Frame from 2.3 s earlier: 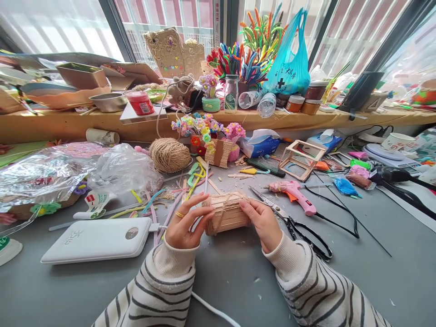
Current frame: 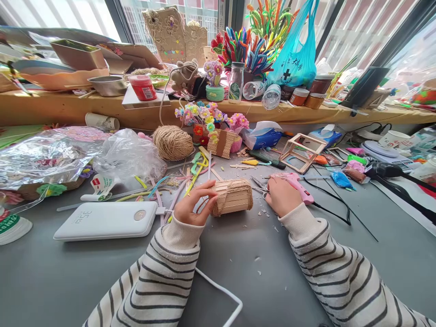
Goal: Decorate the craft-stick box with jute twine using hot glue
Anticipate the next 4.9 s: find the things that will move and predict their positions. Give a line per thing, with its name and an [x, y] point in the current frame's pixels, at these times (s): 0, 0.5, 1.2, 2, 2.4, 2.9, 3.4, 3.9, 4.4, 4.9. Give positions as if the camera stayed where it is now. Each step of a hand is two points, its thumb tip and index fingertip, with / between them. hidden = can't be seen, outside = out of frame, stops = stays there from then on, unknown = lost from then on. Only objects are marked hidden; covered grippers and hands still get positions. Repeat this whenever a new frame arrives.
small silver scissors: [260, 192] [270, 188] [234, 213] [230, 211] [228, 211] [229, 210] [230, 210] [230, 210] [229, 208] [229, 206]
right hand: [271, 191]/[268, 189] [272, 199]/[276, 200] [246, 219]/[235, 249] [239, 220]/[231, 248] [231, 228]/[226, 244] [233, 222]/[231, 240] [228, 223]/[235, 244] [230, 220]/[235, 240] [226, 219]/[235, 238] [229, 215]/[235, 238]

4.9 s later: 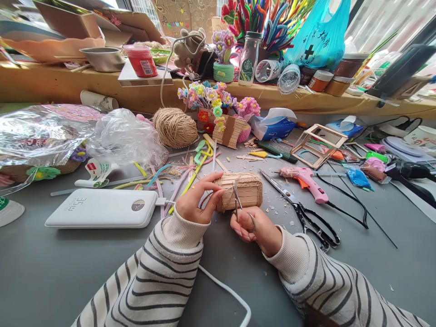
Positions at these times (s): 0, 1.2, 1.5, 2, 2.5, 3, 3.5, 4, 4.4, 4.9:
small silver scissors: [238, 203] [239, 203] [239, 202] [238, 203] [254, 206] [282, 185] [283, 186] [283, 189] [281, 194] [283, 197]
short piece of jute twine: [226, 188] [226, 188] [225, 188] [225, 189] [221, 188] hidden hidden hidden hidden [208, 185]
left hand: [221, 191]/[222, 190] [220, 191]/[221, 190] [220, 192]/[221, 190] [220, 191]/[221, 190] [218, 189]/[219, 188] [222, 197]/[225, 196] [233, 207]/[235, 209] [236, 214]/[239, 216] [235, 215]/[240, 217] [207, 184]/[205, 187]
right hand: [237, 212]/[241, 235] [234, 211]/[245, 232] [236, 210]/[245, 233] [234, 211]/[244, 233] [255, 221]/[255, 243] [259, 190]/[258, 196] [259, 192]/[260, 198] [259, 195]/[263, 202] [258, 201]/[262, 207] [257, 203]/[260, 205]

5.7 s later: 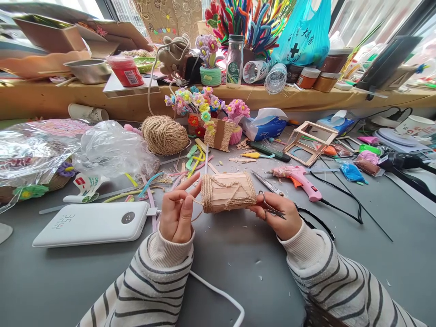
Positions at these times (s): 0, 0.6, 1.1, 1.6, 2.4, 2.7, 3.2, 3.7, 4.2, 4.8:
craft-stick box wrapped with twine: [228, 192] [228, 186] [226, 178] [228, 178] [229, 178] [229, 178] [229, 188] [230, 192] [230, 189] [230, 188]
small silver scissors: [270, 209] [269, 207] [272, 205] [274, 204] [279, 207] [281, 208] [281, 203] [283, 200] [281, 191] [278, 189]
left hand: [192, 198]/[191, 200] [189, 199]/[191, 202] [194, 199]/[194, 202] [193, 197]/[194, 200] [188, 198]/[188, 200] [187, 199]/[187, 202] [194, 199]/[193, 202] [200, 197]/[200, 199] [230, 225]/[235, 229] [233, 221]/[237, 224]
right hand: [251, 207]/[251, 210] [254, 204]/[248, 201] [255, 201]/[249, 191] [256, 200]/[252, 186] [258, 200]/[254, 186] [256, 201]/[252, 190] [254, 202]/[253, 199] [255, 200]/[254, 199] [254, 193]/[254, 195] [252, 191]/[252, 194]

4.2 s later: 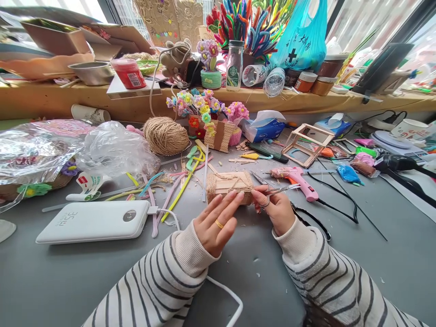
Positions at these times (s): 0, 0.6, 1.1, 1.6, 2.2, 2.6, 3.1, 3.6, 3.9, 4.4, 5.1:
small silver scissors: [278, 191] [275, 188] [271, 185] [275, 188] [277, 189] [277, 189] [277, 189] [278, 189] [284, 190] [302, 213] [276, 249]
left hand: [229, 223]/[233, 227] [231, 220]/[236, 223] [232, 217]/[236, 223] [231, 217]/[235, 222] [230, 216]/[234, 221] [230, 214]/[233, 219] [230, 214]/[232, 219] [220, 217]/[225, 218] [210, 214]/[213, 214] [215, 216]/[217, 215] [222, 219]/[224, 220]
right hand: [252, 193]/[252, 195] [250, 190]/[250, 194] [246, 188]/[249, 193] [248, 188]/[248, 194] [249, 189]/[249, 193] [249, 189]/[249, 193] [250, 189]/[250, 193] [250, 190]/[251, 195] [253, 191]/[252, 193] [260, 200]/[261, 202] [236, 226]/[235, 224]

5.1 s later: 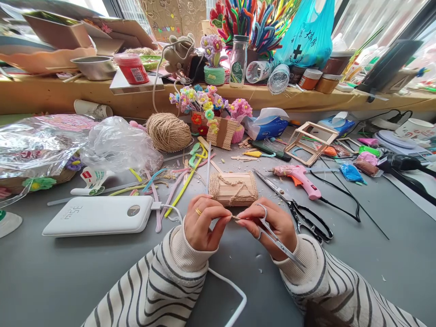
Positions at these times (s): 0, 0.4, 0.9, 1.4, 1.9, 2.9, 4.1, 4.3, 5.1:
small silver scissors: [280, 244] [282, 235] [281, 228] [295, 205] [279, 187] [273, 186] [270, 181] stops
short piece of jute twine: [234, 217] [239, 218] [241, 219] [238, 214] [233, 207] [235, 209] [235, 207] [235, 205] [242, 193]
left hand: [226, 215]/[228, 215] [233, 216]/[236, 214] [234, 218]/[236, 218] [230, 214]/[233, 214] [225, 209]/[227, 209] [227, 210]/[229, 210] [227, 209]/[230, 208] [225, 208]/[229, 204] [233, 196]/[241, 195]
right hand: [240, 222]/[239, 220] [244, 220]/[241, 220] [244, 218]/[245, 226] [259, 213]/[251, 213] [264, 195]/[275, 199] [269, 191]/[268, 187] [249, 212]/[248, 208] [247, 204]/[247, 206] [251, 195]/[242, 199]

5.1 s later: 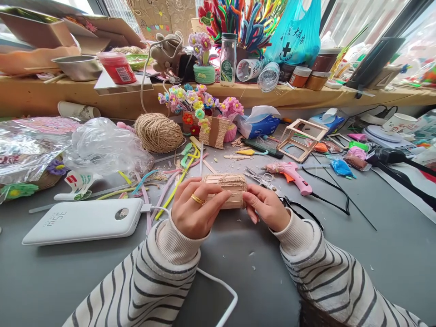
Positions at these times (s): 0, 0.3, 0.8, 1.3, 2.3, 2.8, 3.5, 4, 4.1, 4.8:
short piece of jute twine: [232, 193] [237, 185] [239, 184] [242, 186] [242, 188] [227, 193] [225, 189] [224, 188] [224, 188] hidden
left hand: [223, 196]/[231, 194] [227, 192]/[235, 187] [232, 192]/[236, 186] [233, 194]/[238, 188] [231, 197]/[239, 193] [217, 196]/[219, 190] [201, 197]/[221, 196] [204, 195]/[219, 193] [206, 196]/[220, 192] [233, 216]/[246, 202]
right hand: [242, 193]/[234, 198] [241, 198]/[233, 195] [239, 198]/[234, 198] [238, 196]/[236, 200] [241, 191]/[235, 200] [245, 188]/[243, 199] [248, 187]/[245, 197] [246, 188]/[243, 197] [246, 188]/[243, 197] [247, 190]/[247, 203]

